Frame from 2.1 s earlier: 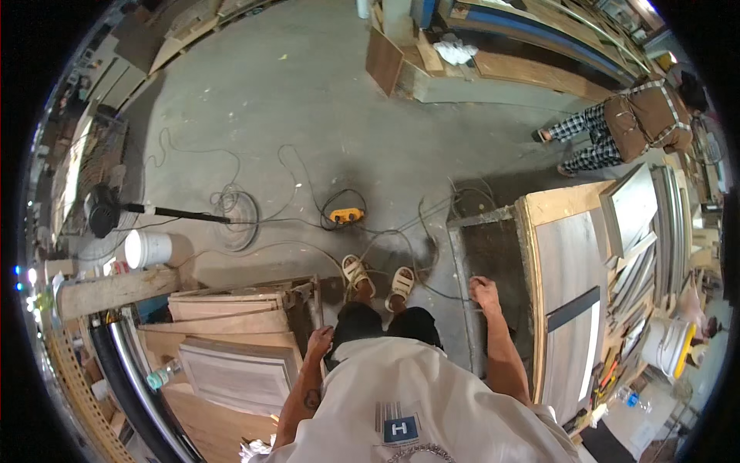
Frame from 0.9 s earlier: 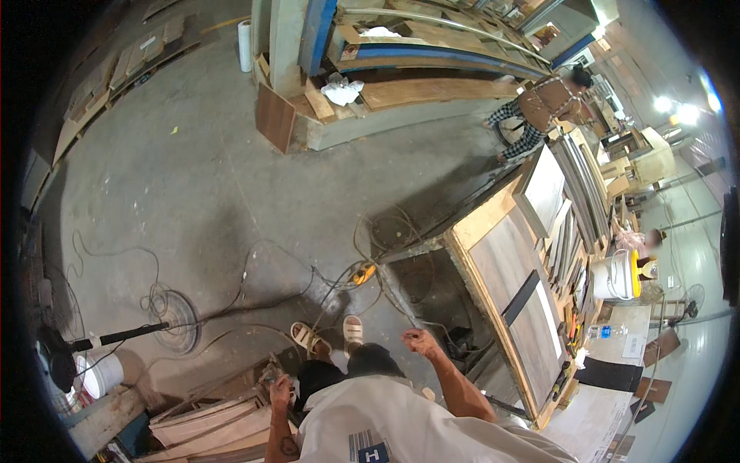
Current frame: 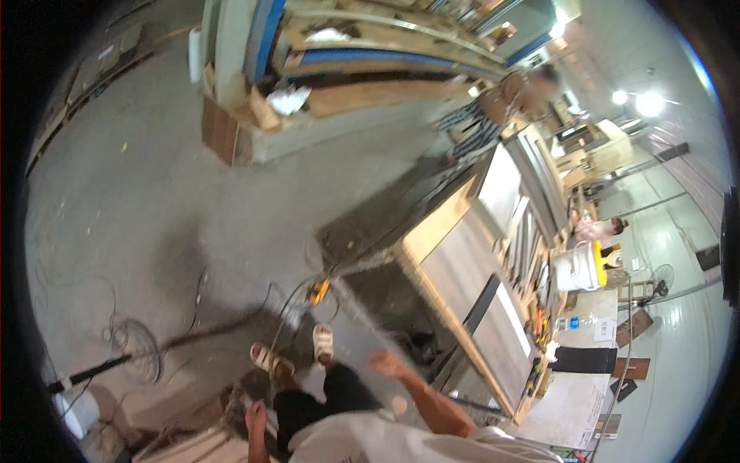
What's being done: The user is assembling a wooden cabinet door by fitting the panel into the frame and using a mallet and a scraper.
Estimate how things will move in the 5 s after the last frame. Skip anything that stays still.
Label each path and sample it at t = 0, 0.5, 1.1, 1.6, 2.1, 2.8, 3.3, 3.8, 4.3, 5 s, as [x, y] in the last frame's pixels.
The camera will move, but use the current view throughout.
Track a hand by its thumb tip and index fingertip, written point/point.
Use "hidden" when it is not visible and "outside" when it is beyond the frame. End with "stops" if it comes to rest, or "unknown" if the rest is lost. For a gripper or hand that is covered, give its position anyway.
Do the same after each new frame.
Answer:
yellow power strip: [319, 292] [319, 292] [319, 292] [331, 298] [328, 305] [321, 303] [216, 261] [234, 254] [315, 168] [304, 191]
black plug with cord: hidden hidden hidden hidden hidden [331, 301] [350, 296] [362, 183] [369, 172] [339, 185]
left hand: [260, 402]/[260, 403] [302, 386]/[299, 384] [314, 394]/[302, 396] [315, 397]/[306, 398] [315, 392]/[306, 392] [323, 300]/[329, 302] [245, 268]/[225, 267] [232, 247]/[239, 249] [339, 184]/[328, 164] [307, 178]/[302, 191]
right hand: [371, 366]/[369, 363] [389, 333]/[388, 332] [340, 292]/[338, 290] [333, 291]/[333, 286] [331, 299]/[330, 297] [334, 307]/[329, 298] [353, 300]/[348, 294] [361, 183]/[366, 174] [353, 176]/[347, 174] [339, 187]/[336, 184]

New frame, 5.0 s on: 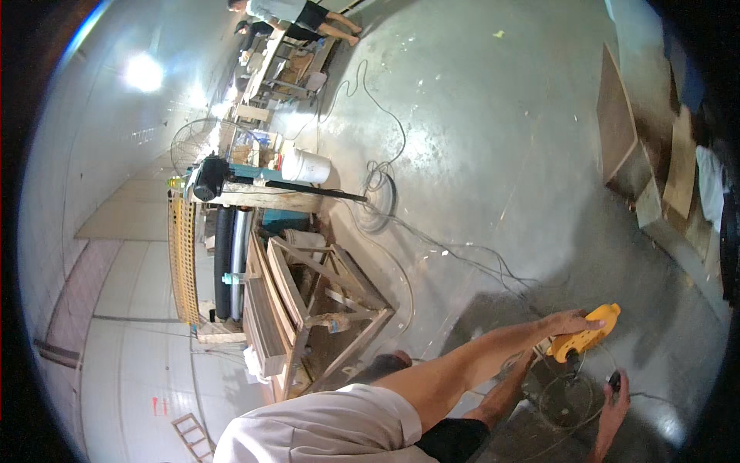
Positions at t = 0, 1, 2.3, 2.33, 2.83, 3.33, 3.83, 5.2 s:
yellow power strip: [584, 332] [591, 359] [593, 371] [593, 366] [618, 381] [622, 388] [612, 363] [624, 334]
black plug with cord: [615, 381] [623, 365] [608, 369] [607, 368] [626, 395] [634, 397] [634, 371] [635, 330]
left hand: [603, 329]/[592, 322] [611, 338]/[600, 352] [599, 356]/[589, 360] [598, 351]/[590, 358] [626, 376]/[619, 375] [632, 389]/[626, 391] [621, 359]/[615, 357] [464, 298]/[461, 301]
right hand: [609, 384]/[620, 371] [610, 374]/[621, 362] [603, 380]/[616, 366] [601, 378]/[614, 364] [622, 407]/[637, 395] [623, 413]/[639, 402] [623, 378]/[631, 366] [591, 348]/[604, 344]

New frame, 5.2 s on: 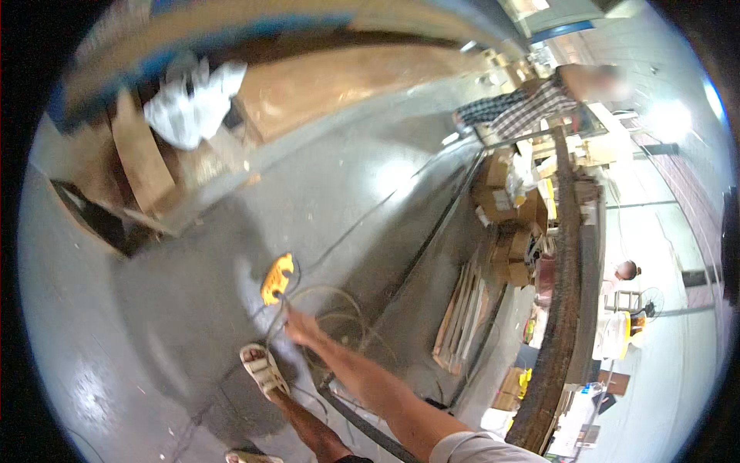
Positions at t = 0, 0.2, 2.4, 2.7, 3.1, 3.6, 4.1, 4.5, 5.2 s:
left hand: [227, 451]/[232, 451] [186, 446]/[191, 442] outside outside outside outside/[207, 456] outside outside outside
right hand: [287, 325]/[288, 305] [281, 390]/[280, 376] outside outside outside outside outside outside outside

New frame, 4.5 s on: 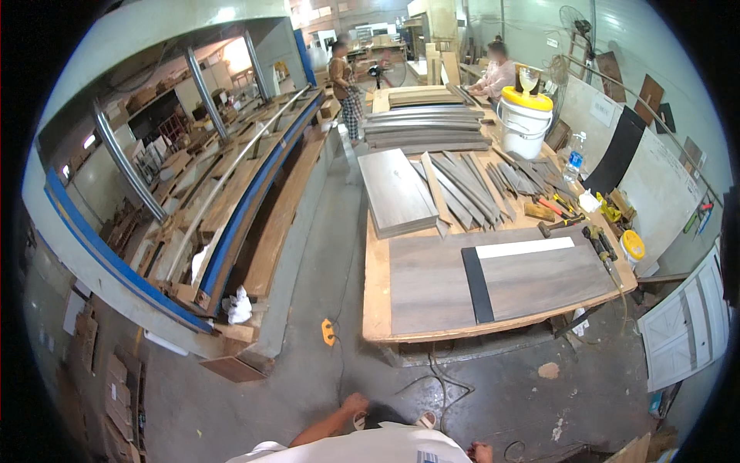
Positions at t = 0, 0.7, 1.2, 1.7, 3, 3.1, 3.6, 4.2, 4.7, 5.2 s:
left hand: [368, 403]/[368, 399] [436, 380]/[432, 379] [516, 336]/[514, 335] [499, 287]/[498, 289] [516, 452]/[517, 452] [512, 450]/[512, 451] [483, 431]/[486, 432] [447, 403]/[448, 408] [441, 380]/[442, 380] [474, 306]/[456, 299]
right hand: [471, 444]/[469, 445] [485, 451]/[481, 453] [510, 445]/[507, 448] [581, 366]/[579, 366] [579, 278]/[581, 267] [579, 278]/[582, 266] [583, 275]/[588, 265] [588, 285]/[595, 276] stops

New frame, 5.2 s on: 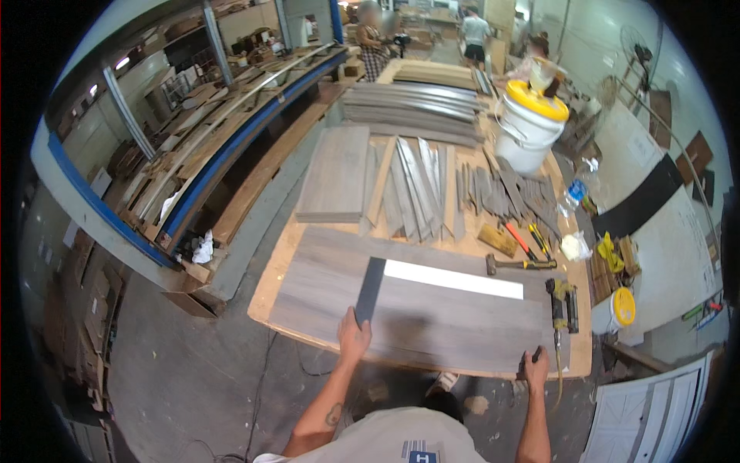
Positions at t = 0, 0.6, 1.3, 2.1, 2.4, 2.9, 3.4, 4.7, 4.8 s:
grey wooden cabinet door: [449, 325] [453, 328] [453, 331] [465, 334] [474, 321] [478, 313] [471, 316] [468, 341] [466, 342]
left hand: [366, 323]/[350, 308] [359, 311]/[344, 307] [382, 352]/[367, 334] [394, 296]/[374, 298] [394, 276]/[366, 287] [378, 282]/[360, 287] [359, 293]/[358, 291] [356, 316]/[359, 309] [360, 313]/[365, 304]
right hand: [526, 355]/[541, 346] [527, 349]/[538, 342] [532, 372]/[543, 359] [536, 328]/[548, 324] [549, 315]/[562, 316] [585, 319]/[579, 319] [591, 317]/[584, 320] [579, 343]/[560, 338] [578, 344]/[558, 340]

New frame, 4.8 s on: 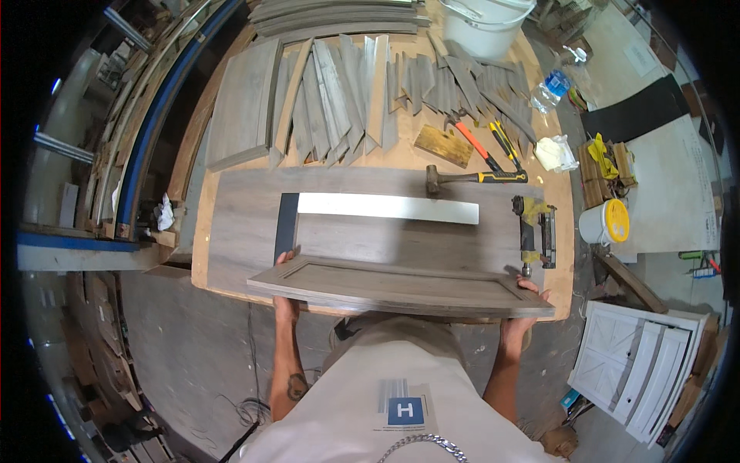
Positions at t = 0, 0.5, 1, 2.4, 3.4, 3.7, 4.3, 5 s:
grey wooden cabinet door: [401, 289] [353, 270] [362, 256] [204, 329] [215, 328] [211, 334] [302, 368] [279, 317]
mallet with yellow and black handle: [471, 178] [471, 178] [471, 178] [83, 158] [135, 188] outside [699, 138] [648, 188]
left hand: [277, 268]/[288, 251] [149, 262]/[165, 241] [186, 303]/[140, 254] [159, 292]/[112, 263] [170, 294]/[121, 280] [157, 302]/[105, 274] [269, 353]/[342, 300] [141, 306]/[111, 281]
right hand: [552, 293]/[526, 285] [512, 275]/[493, 259] [481, 228]/[470, 227] unknown

